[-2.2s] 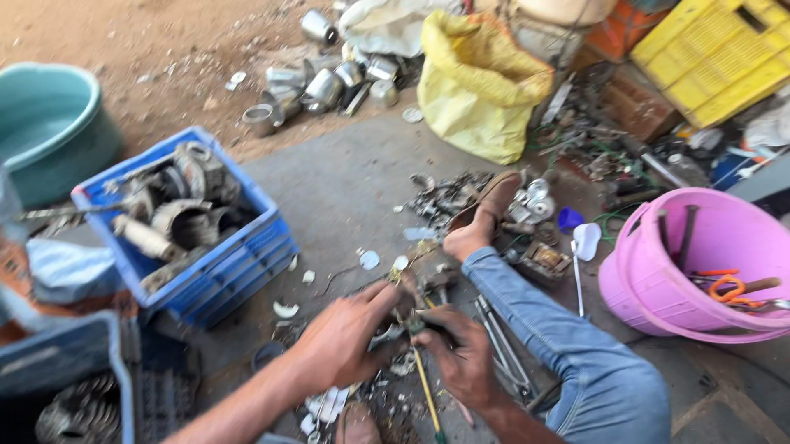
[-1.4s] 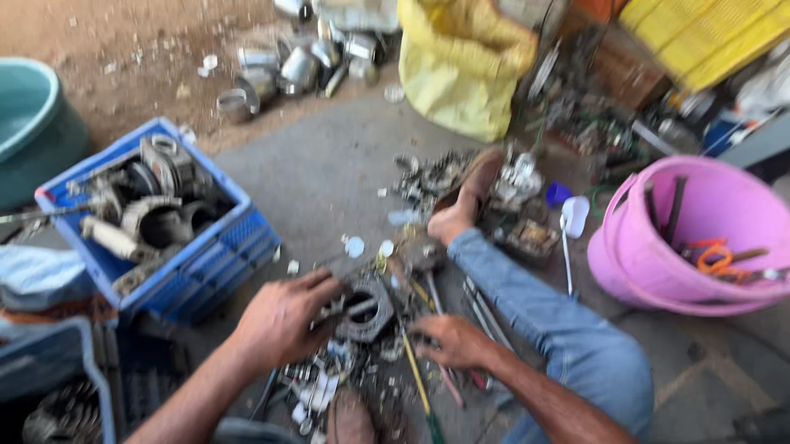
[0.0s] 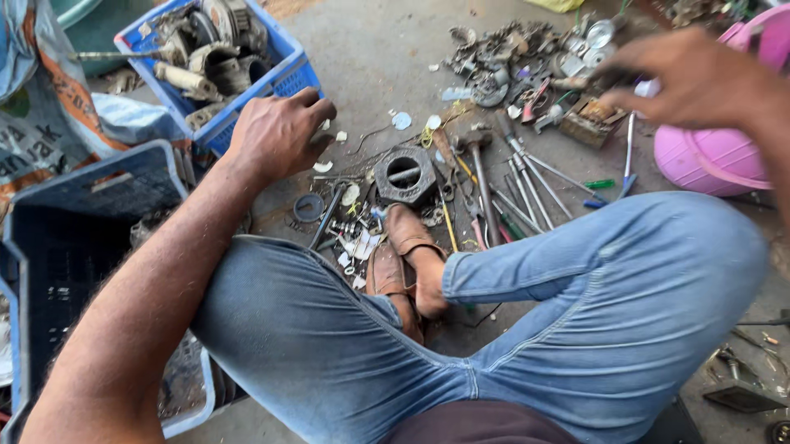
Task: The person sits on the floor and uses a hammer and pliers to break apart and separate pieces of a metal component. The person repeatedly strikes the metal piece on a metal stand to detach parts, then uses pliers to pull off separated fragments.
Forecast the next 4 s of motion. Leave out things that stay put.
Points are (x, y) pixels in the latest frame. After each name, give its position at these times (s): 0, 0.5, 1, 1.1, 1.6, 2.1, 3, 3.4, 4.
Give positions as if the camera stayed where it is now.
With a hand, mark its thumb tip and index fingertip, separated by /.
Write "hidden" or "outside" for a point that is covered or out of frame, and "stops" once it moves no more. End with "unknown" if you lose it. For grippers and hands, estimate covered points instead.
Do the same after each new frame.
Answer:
curved grey metal plate: (490, 92) (490, 92) (490, 92) (490, 92) (490, 92) (490, 92) (499, 81) (475, 115) (429, 162)
left hand: (333, 141)/(326, 115) (334, 136)/(331, 108) (319, 152)/(314, 125) (306, 144)/(300, 119) (313, 121)/(302, 101) (312, 178)/(314, 163) (341, 175)/(338, 157) (355, 160)/(358, 122) (408, 154)/(408, 136)
right hand: (611, 104)/(607, 71) (639, 124)/(635, 90) (603, 69)/(607, 49) (575, 60)/(574, 35) (494, 76)/(493, 62) (563, 78)/(569, 72) (492, 86)/(504, 80) (489, 88)/(493, 91) (457, 132)/(449, 150)

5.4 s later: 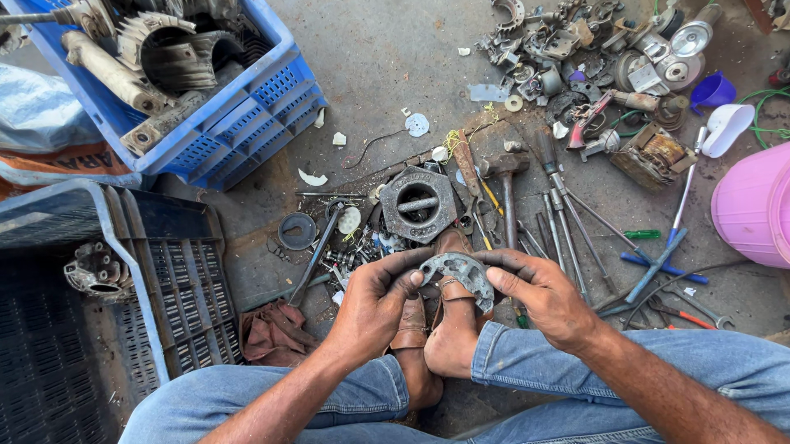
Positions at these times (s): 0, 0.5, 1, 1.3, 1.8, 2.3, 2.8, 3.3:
curved grey metal plate: (460, 271) (459, 275) (457, 274) (459, 272) (456, 275) (449, 281) (472, 278) (477, 278)
left hand: (422, 275)/(432, 254) (419, 274)/(420, 265) (413, 265)/(428, 265) (414, 267)/(429, 263) (414, 267)/(429, 265) (409, 271)/(421, 269) (432, 300)/(435, 273) (435, 305)/(438, 282)
right hand: (490, 276)/(469, 264) (486, 283)/(474, 268) (486, 285)/(472, 269) (486, 282)/(477, 264) (482, 287)/(471, 270) (473, 294)/(463, 277) (504, 276)/(491, 262) (503, 279)/(496, 271)

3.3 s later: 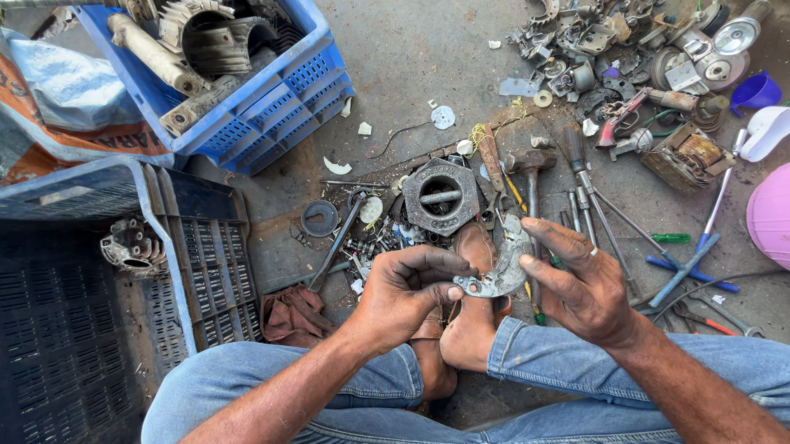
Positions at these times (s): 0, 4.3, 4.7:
curved grey metal plate: (504, 269) hidden outside
left hand: (459, 294)/(464, 271) (359, 244)/(358, 233) (368, 250)/(367, 235)
right hand: (529, 271)/(525, 261) outside outside

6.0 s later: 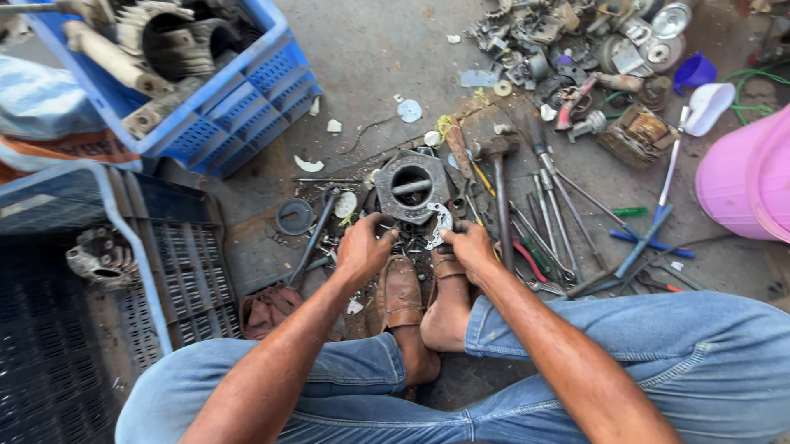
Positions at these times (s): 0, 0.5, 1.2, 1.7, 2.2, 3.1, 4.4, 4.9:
curved grey metal plate: (441, 224) (438, 193) (436, 199) (436, 199) (436, 199) (436, 199) (440, 192) (438, 190)
red-handled pliers: (528, 261) (528, 261) (528, 261) (524, 241) (543, 259) (389, 222) (396, 217) (399, 212)
left hand: (395, 233)/(389, 221) (403, 233)/(395, 222) (408, 220)/(401, 211) (408, 217)/(400, 207) (409, 214)/(401, 204) (405, 224)/(400, 231) (410, 231)/(402, 235) (410, 227)/(393, 219)
right hand: (433, 224)/(435, 223) (439, 187)/(454, 183) (520, 255)/(525, 228) (515, 248)/(524, 223) (536, 236)/(552, 230) (447, 181)/(458, 179) (442, 183)/(444, 172) (441, 183)/(439, 174)

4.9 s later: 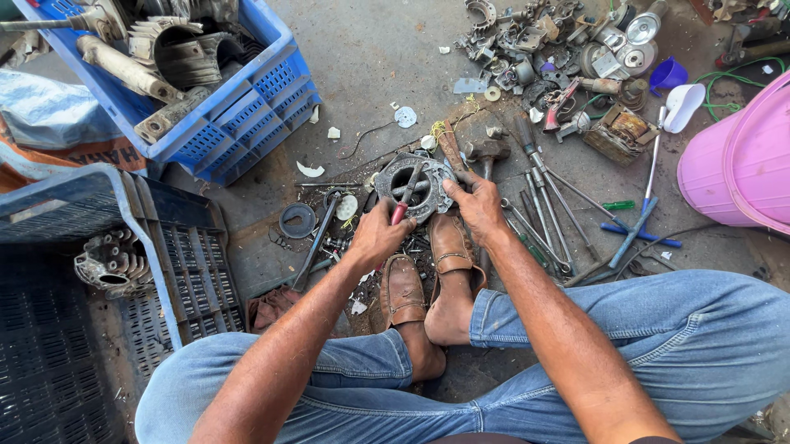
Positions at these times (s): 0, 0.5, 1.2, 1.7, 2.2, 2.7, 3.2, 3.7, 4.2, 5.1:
curved grey metal plate: (438, 185) (406, 201) (376, 203) (385, 195) (376, 196) (377, 203) (373, 213) (333, 158) (343, 177) (347, 155)
red-handled pliers: (401, 207) (373, 224) (348, 218) (358, 216) (348, 212) (350, 220) (349, 224) (323, 197) (334, 211) (335, 188)
metal-handled hammer: (488, 175) (488, 175) (483, 183) (483, 184) (483, 181) (442, 150) (437, 173) (452, 162) (445, 170) (441, 173)
left hand: (412, 222)/(395, 217) (377, 244)/(370, 238) (353, 239)/(346, 229) (357, 236)/(356, 227) (352, 233)/(347, 225) (352, 241)/(350, 238) (355, 247)/(354, 247) (341, 210)/(343, 214) (354, 214)/(356, 215) (347, 199)/(333, 186)
right hand: (441, 179)/(438, 171) (422, 199)/(428, 189) (469, 222)/(496, 214) (472, 221)/(492, 214) (472, 200)/(475, 204) (456, 199)/(467, 193) (471, 222)/(484, 216) (475, 221)/(483, 213) (472, 227)/(481, 220) (469, 227)/(478, 217)

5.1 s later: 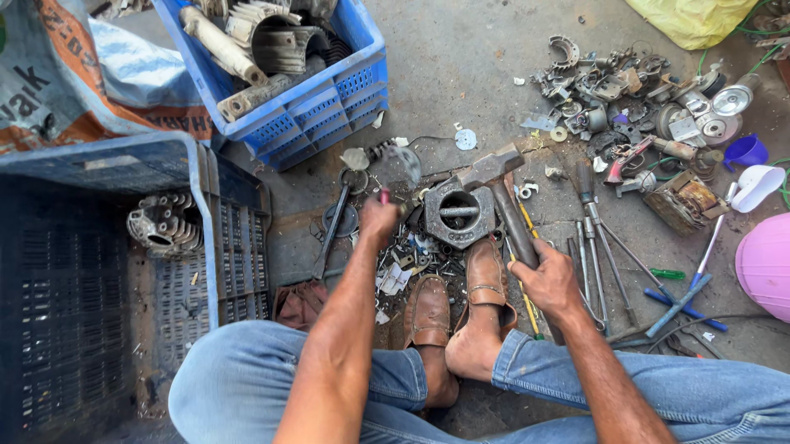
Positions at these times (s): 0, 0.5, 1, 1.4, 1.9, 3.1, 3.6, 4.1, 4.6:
curved grey metal plate: (402, 166) (427, 219) (430, 223) (430, 221) (427, 228) (430, 227) (423, 223) stops
red-handled pliers: (384, 196) (395, 229) (402, 235) (404, 234) (402, 237) (402, 236) (402, 233) stops
metal-handled hammer: (506, 211) (505, 220) (495, 205) (473, 223) (469, 236) (449, 221) (512, 187) (453, 275) (451, 266)
left hand: (393, 209)/(381, 193) (395, 251)/(387, 246) (399, 250)/(395, 248) (401, 250)/(394, 244) (398, 257)/(393, 253) (403, 248)/(397, 245) stops
right hand: (513, 265)/(523, 257) (505, 264)/(519, 252) (504, 236)/(513, 244) (483, 239)/(503, 240) (476, 247)/(490, 249) (466, 237)/(478, 241) (518, 212)/(524, 225) (464, 285)/(480, 283) (459, 277)/(479, 275)

